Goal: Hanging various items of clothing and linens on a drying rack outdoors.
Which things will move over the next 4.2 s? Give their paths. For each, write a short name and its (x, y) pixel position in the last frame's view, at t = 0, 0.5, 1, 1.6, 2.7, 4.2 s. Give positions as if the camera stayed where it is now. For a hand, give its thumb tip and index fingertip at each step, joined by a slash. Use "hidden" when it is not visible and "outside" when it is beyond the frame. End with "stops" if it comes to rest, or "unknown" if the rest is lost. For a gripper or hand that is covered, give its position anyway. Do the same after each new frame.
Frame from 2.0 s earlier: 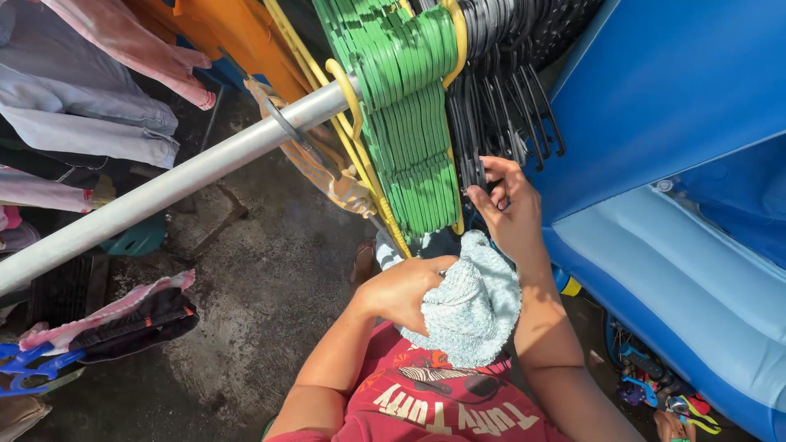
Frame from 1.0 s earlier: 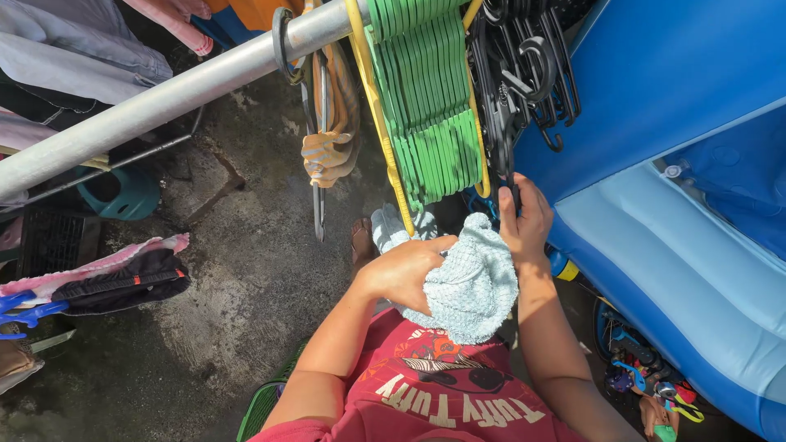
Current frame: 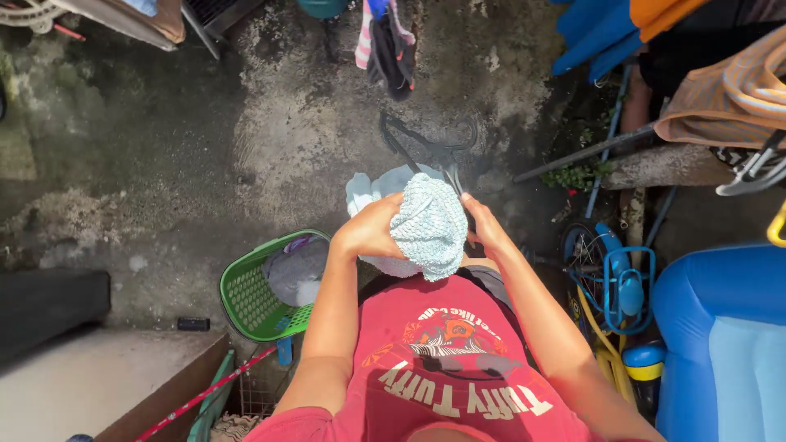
light blue knitted garment: (426, 225) (303, 164) (216, 93) (63, 53) outside (177, 0)
black plastic hanger: (432, 153) (280, 27) outside (98, 59) outside outside
left hand: (417, 257)/(422, 204) (288, 212)/(245, 176) (172, 146)/(160, 135) outside outside outside
right hand: (465, 197)/(451, 209) (333, 132)/(315, 112) (252, 33)/(242, 30) (151, 31)/(158, 21) outside (262, 39)/(252, 40)

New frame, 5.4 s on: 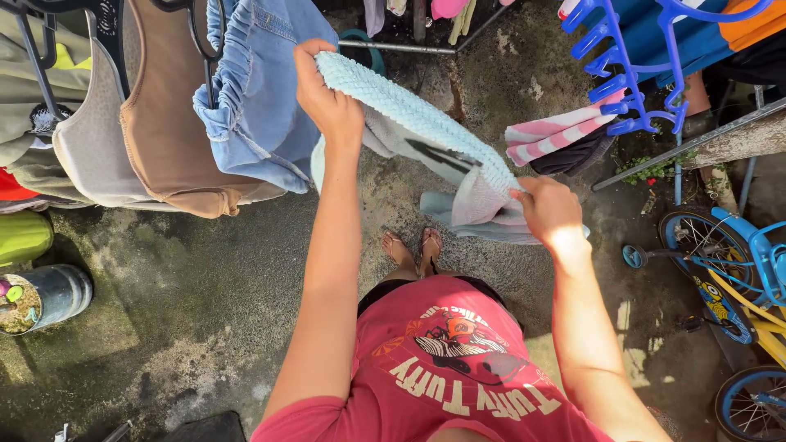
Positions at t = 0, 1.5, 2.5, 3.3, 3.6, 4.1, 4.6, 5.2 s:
light blue knitted garment: (436, 141) (467, 138) (457, 150) (469, 144) (467, 147) (507, 130) (503, 176) (497, 189)
black plastic hanger: (442, 157) (442, 138) (436, 133) (510, 136) (522, 134) (491, 129) (458, 155) (453, 143)
left hand: (334, 63)/(327, 51) (405, 149)/(405, 112) (377, 126)/(373, 106) (345, 90)/(347, 76) (405, 172)/(395, 120) (443, 151)/(442, 116) (403, 148)/(408, 124) (411, 144)/(422, 120)
right hand: (514, 193)/(517, 181) (529, 122)/(527, 109) (494, 179)/(499, 161) (554, 184)/(560, 169) (563, 179)/(570, 165) (479, 178)/(519, 170) (596, 181)/(603, 175) (606, 262)/(583, 254)

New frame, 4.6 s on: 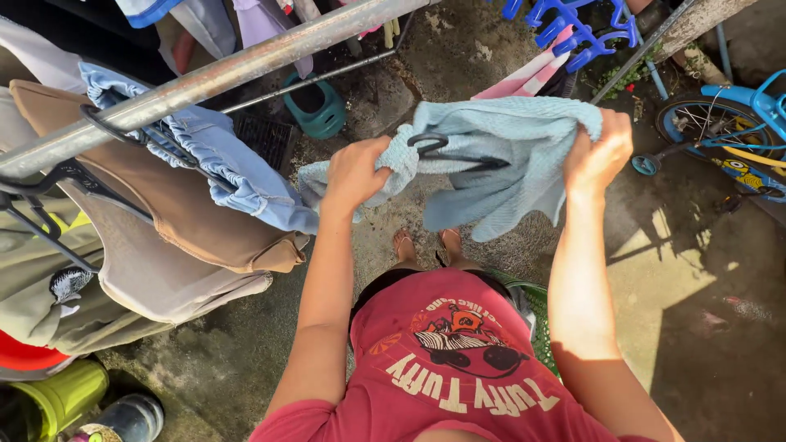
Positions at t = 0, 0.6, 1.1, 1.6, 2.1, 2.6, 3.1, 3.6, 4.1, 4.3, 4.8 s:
light blue knitted garment: (491, 153) (490, 168) (486, 118) (479, 163) (478, 143) (457, 141) (469, 149) (489, 151) (473, 134) (488, 148) (494, 140)
black plastic hanger: (442, 152) (433, 140) (443, 138) (422, 140) (482, 126) (496, 130) (514, 129) (534, 128) (487, 138) (555, 116) (546, 104)
left hand: (389, 168)/(384, 144) (393, 158)/(394, 132) (413, 149)/(413, 123) (419, 152)/(410, 135) (444, 146)/(444, 114) (447, 139)/(454, 109) (401, 126)/(425, 91) (452, 190)/(463, 141) (408, 99)/(401, 90) (447, 175)/(438, 155) (471, 130)/(466, 110)
right hand: (580, 120)/(584, 112) (624, 194)/(599, 196) (522, 165)/(550, 158) (560, 164)/(568, 171) (501, 151)/(508, 151) (477, 139)/(487, 132) (503, 111)/(528, 135) (528, 101)/(542, 128) (493, 120)/(511, 143) (551, 92)/(557, 124) (539, 110)/(544, 111)

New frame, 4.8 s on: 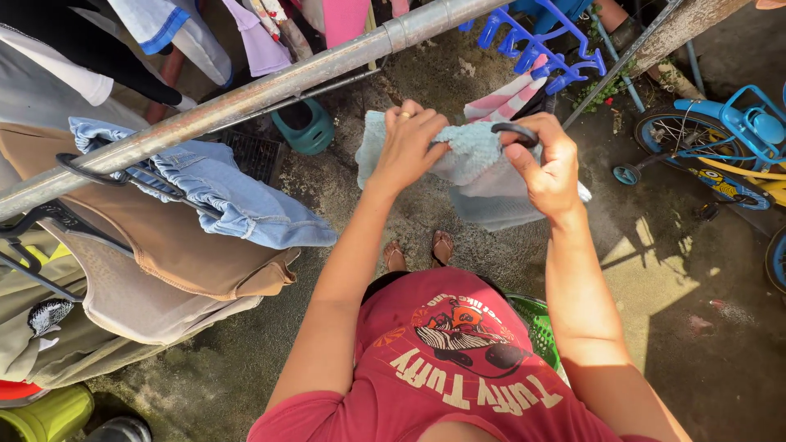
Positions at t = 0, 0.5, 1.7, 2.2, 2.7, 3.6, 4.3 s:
light blue knitted garment: (473, 162) (420, 168) (324, 150) (299, 154) stops
black plastic hanger: (513, 135) (405, 141) (233, 110) (233, 110) (233, 110) hidden hidden
left hand: (452, 152)/(446, 132) (396, 165)/(380, 115) (392, 239)/(366, 209) (449, 264)/(448, 246) (535, 270)/(536, 259) outside outside
right hand: (512, 136)/(517, 136) (465, 206)/(460, 187) (396, 207)/(401, 174) (450, 247)/(456, 229) (538, 259)/(542, 253) outside outside

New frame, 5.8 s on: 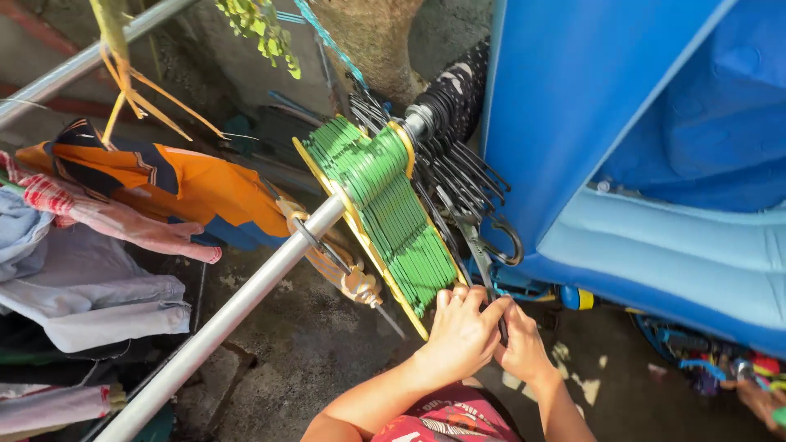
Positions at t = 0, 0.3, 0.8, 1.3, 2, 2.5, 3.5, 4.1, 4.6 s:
black plastic hanger: (476, 243) (486, 355) outside outside outside outside outside outside outside
left hand: (496, 329)/(506, 297) outside outside outside outside outside outside outside outside
right hand: (487, 332)/(495, 302) outside/(480, 429) outside outside outside outside outside outside outside

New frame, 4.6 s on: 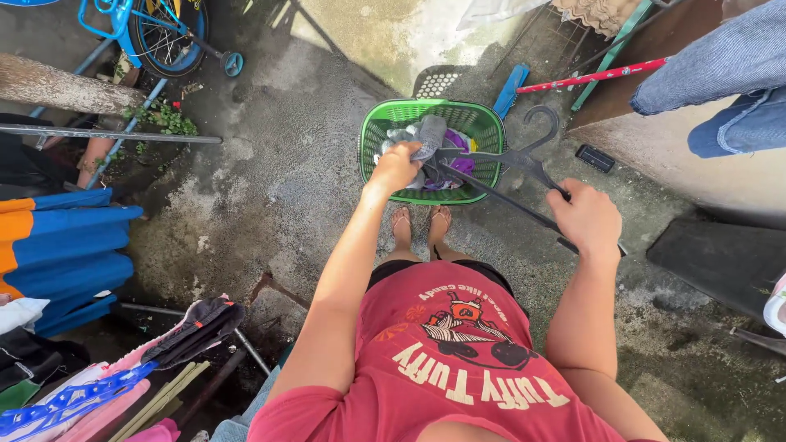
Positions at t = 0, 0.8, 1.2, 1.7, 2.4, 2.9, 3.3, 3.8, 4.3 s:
black plastic hanger: (516, 166) (420, 109) (432, 132) (447, 148) (444, 130) (427, 119) (384, 128) (418, 135) (451, 170)
grey knitted garment: (424, 145) (423, 170) (420, 172) (413, 171) (414, 176) (415, 182) (418, 176) (412, 180) (406, 176)
left hand: (419, 163)/(419, 143) (404, 180)/(404, 166) (415, 183)/(415, 177) (409, 169)/(407, 168) (405, 174)/(400, 178) (433, 209)/(435, 178) (433, 179)/(428, 156) (406, 172)/(402, 161) (381, 163)/(376, 150)
right hand: (550, 194)/(556, 193) (443, 186)/(449, 177) (458, 190)/(464, 179) (462, 182)/(466, 180) (459, 173)/(468, 168) (447, 171)/(449, 165) (439, 167)/(433, 163) (454, 157)/(450, 148) (468, 178)/(470, 175)

